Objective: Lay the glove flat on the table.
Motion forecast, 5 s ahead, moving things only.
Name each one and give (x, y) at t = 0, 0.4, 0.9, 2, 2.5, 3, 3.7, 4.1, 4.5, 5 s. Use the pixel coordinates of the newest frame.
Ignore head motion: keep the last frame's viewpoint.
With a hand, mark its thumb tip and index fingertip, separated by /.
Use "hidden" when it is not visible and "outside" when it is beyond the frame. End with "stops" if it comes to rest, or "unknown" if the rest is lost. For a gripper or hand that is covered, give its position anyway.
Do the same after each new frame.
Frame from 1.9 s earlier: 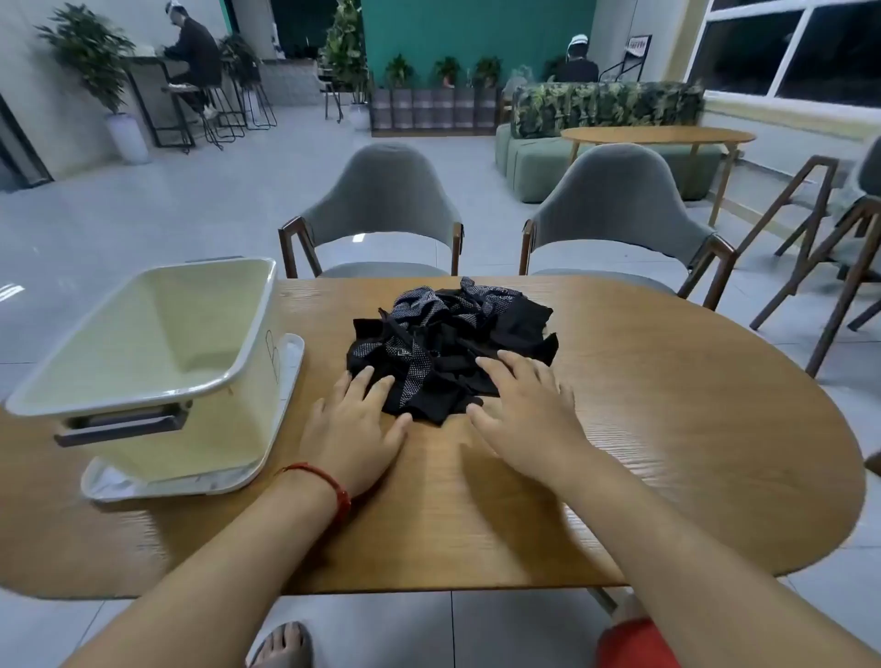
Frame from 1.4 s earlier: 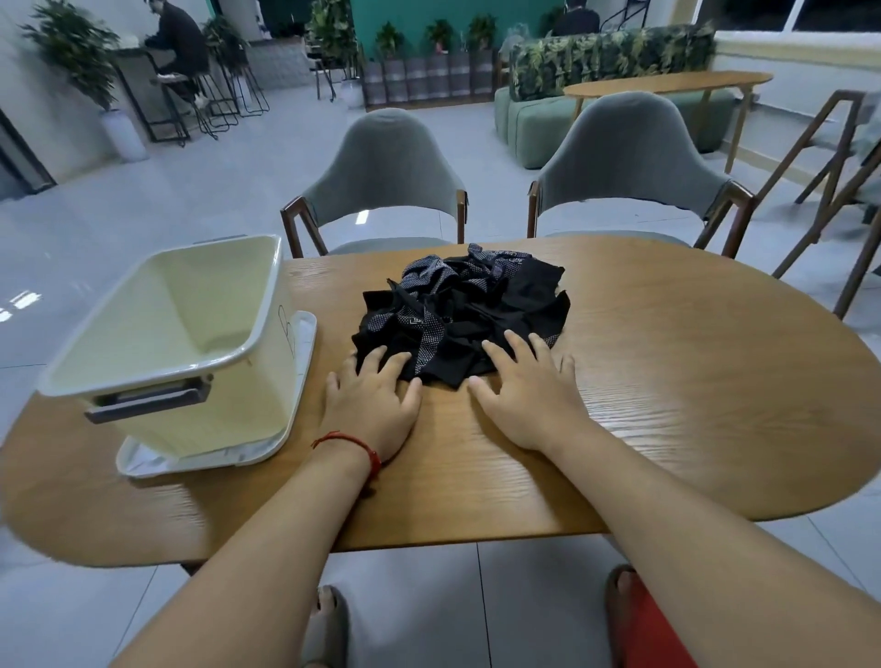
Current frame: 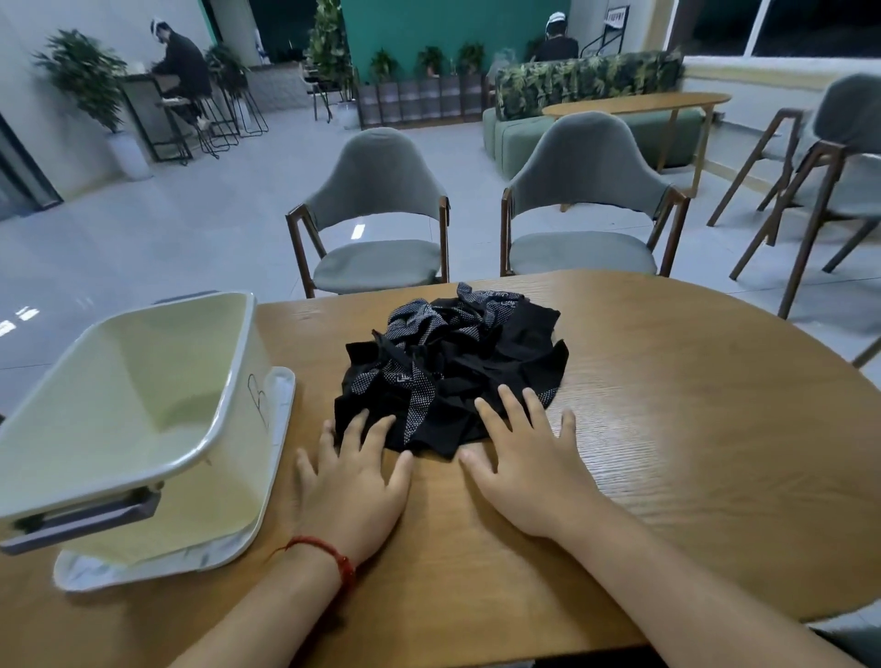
black dotted work glove: (423, 402) (423, 402) (423, 402) (421, 417) (449, 445) (450, 448) (393, 505) (397, 523) (409, 518) (407, 538)
left hand: (407, 447)/(388, 408) (407, 473)/(385, 429) (411, 439)/(399, 401) (388, 447)/(387, 434) (423, 459)/(408, 469) (477, 505)/(485, 467) (351, 467)/(364, 431) (353, 462)/(366, 455) (418, 509)/(408, 444) (404, 500)/(397, 457)
right hand: (466, 445)/(481, 392) (467, 472)/(483, 412) (450, 448)/(471, 394) (455, 448)/(443, 412) (478, 443)/(488, 437) (480, 436)/(471, 414) (447, 519)/(430, 521) (453, 488)/(447, 489) (455, 480)/(449, 479) (433, 517)/(416, 491)

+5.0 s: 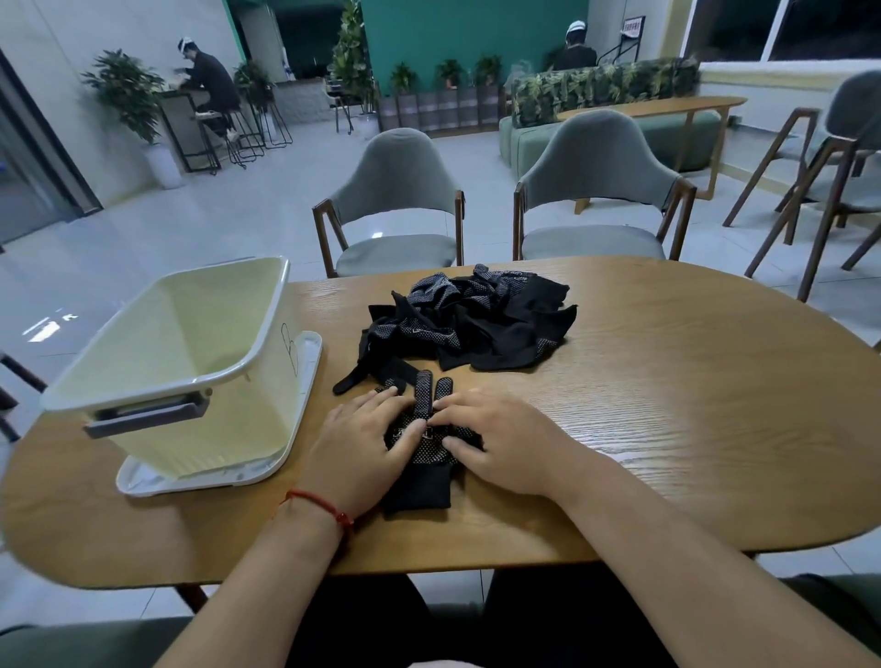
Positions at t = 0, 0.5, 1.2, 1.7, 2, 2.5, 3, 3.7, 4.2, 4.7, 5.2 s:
black dotted work glove: hidden hidden hidden hidden hidden (517, 346) (533, 349) (507, 361) (518, 391) (541, 433) (529, 431)
black dotted work glove: (376, 358) (376, 358) (376, 348) (361, 324) stops
left hand: (421, 421)/(415, 394) (438, 441)/(434, 399) (389, 347)/(393, 368) (383, 343)/(365, 333) (388, 355)/(369, 356) (446, 401)/(431, 363) (439, 421)/(446, 416) (458, 427)/(442, 404) (450, 423)/(431, 395) (447, 420)/(431, 394) (452, 420)/(431, 375)
right hand: (445, 437)/(430, 420) (475, 393)/(468, 384) (487, 395)/(492, 378) (489, 395)/(494, 376) (488, 395)/(496, 371) (567, 362)/(528, 322) (553, 349)/(559, 348) (506, 316)/(482, 312) (537, 366)/(517, 355) (563, 428)/(562, 408) (482, 414)/(491, 369)

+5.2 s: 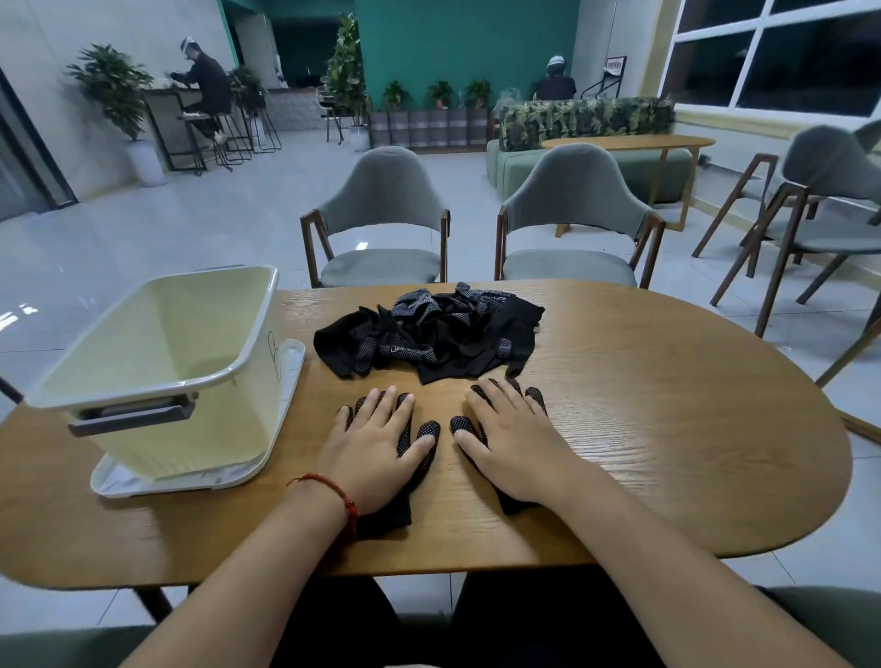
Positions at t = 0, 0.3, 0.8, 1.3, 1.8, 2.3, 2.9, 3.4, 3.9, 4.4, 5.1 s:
black dotted work glove: (395, 460) (385, 460) (387, 460) (372, 471) stops
black dotted work glove: hidden hidden hidden (516, 318) (517, 322) (500, 302) (452, 319) (456, 335) (423, 337) (473, 345) (499, 344)
left hand: (430, 432)/(411, 388) (423, 437)/(415, 390) (428, 429)/(409, 387) (423, 425)/(400, 385) (424, 423)/(401, 386) (420, 422)/(409, 403) (461, 357)/(430, 341) (429, 352)/(421, 359) (368, 355)/(375, 364) (406, 423)/(398, 404) (401, 422)/(396, 400)
right hand: (458, 426)/(468, 384) (456, 432)/(469, 387) (455, 432)/(467, 389) (460, 401)/(469, 375) (533, 327)/(527, 332) (503, 285)/(514, 271) (470, 281)/(477, 272) (477, 286)/(468, 263) (455, 288)/(454, 288) (477, 293)/(461, 277) (497, 286)/(500, 283)

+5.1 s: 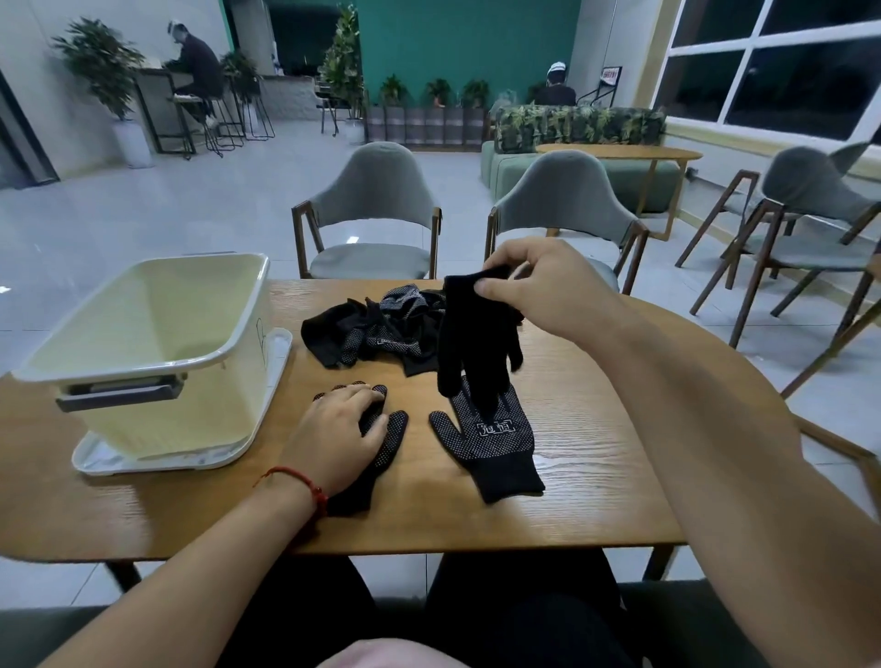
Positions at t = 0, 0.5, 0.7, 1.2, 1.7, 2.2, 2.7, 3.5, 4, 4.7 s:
black dotted work glove: (479, 337) (475, 321) (474, 406) (483, 422) (478, 422) (482, 424) (483, 426) (483, 430) (473, 434) (476, 435)
left hand: (383, 411)/(379, 390) (380, 413)/(379, 394) (381, 412)/(380, 393) (380, 415)/(381, 396) (453, 448)/(436, 433) (457, 452)/(435, 424) (453, 451)/(446, 399) (436, 447)/(449, 433) stops
right hand: (480, 283)/(483, 280) (499, 303)/(490, 296) (500, 411)/(485, 407) (502, 466)/(471, 453) (498, 432)/(476, 427) (490, 441)/(471, 425) (483, 453)/(467, 444) (480, 440)/(474, 434) (460, 395)/(458, 391) (453, 404)/(463, 370)

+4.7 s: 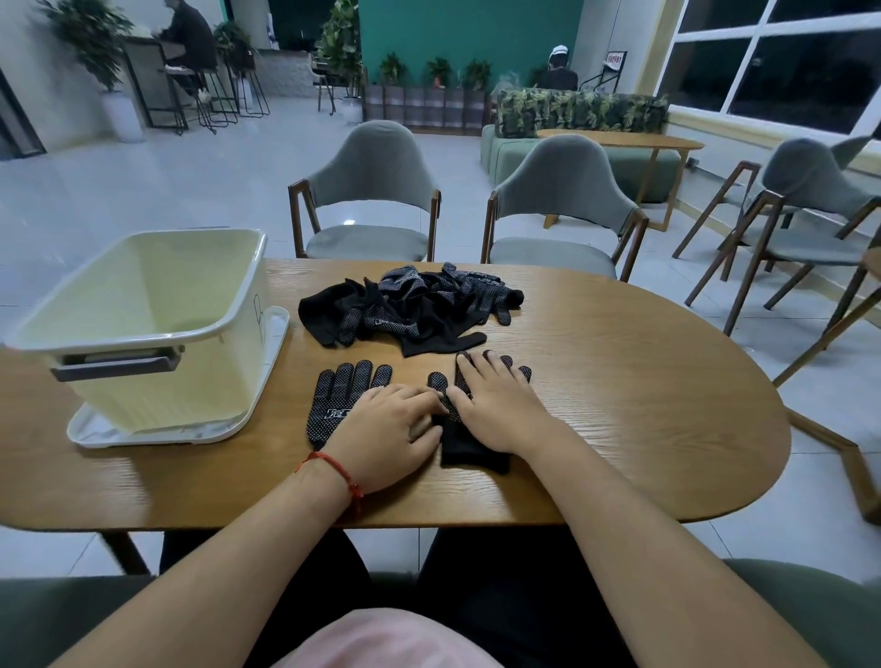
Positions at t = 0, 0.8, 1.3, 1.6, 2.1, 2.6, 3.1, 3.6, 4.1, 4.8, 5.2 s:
black dotted work glove: hidden (377, 313) (377, 313) (373, 303) (368, 284) (364, 267) (341, 277) (341, 298) (342, 391) (344, 397) (346, 399)
left hand: (439, 427)/(446, 414) (364, 389)/(371, 378) (360, 387)/(367, 378) (351, 388)/(364, 378) (342, 384)/(356, 373) (349, 385)/(358, 382) (332, 385)/(352, 374) (353, 405)/(355, 388) (322, 413)/(327, 403) (335, 426)/(334, 398) (311, 419)/(326, 387)
right hand: (451, 384)/(462, 352) (399, 370)/(399, 344) (376, 324)/(369, 296) (392, 301)/(369, 283) (377, 249)/(376, 247) (340, 227)/(343, 225) (346, 228)/(336, 225) (346, 264)/(331, 262) (361, 438)/(341, 411) (358, 433)/(346, 423) (363, 426)/(349, 418)

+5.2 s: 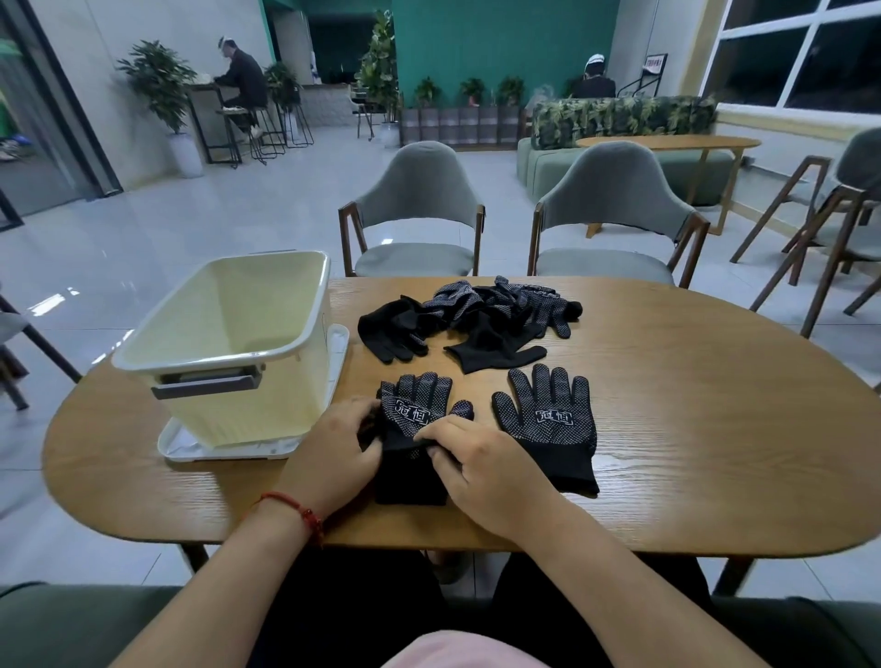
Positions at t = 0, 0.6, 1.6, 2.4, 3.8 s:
black dotted work glove: (413, 417) (414, 427) (416, 434) (414, 432) (421, 436)
left hand: (378, 438)/(392, 405) (370, 436)/(387, 412) (412, 448)/(420, 425) (424, 474)/(424, 473) (450, 401)/(430, 367)
right hand: (434, 445)/(419, 437) (438, 460)/(425, 456) (474, 443)/(458, 414) (457, 450)/(451, 416) (472, 374)/(459, 368)

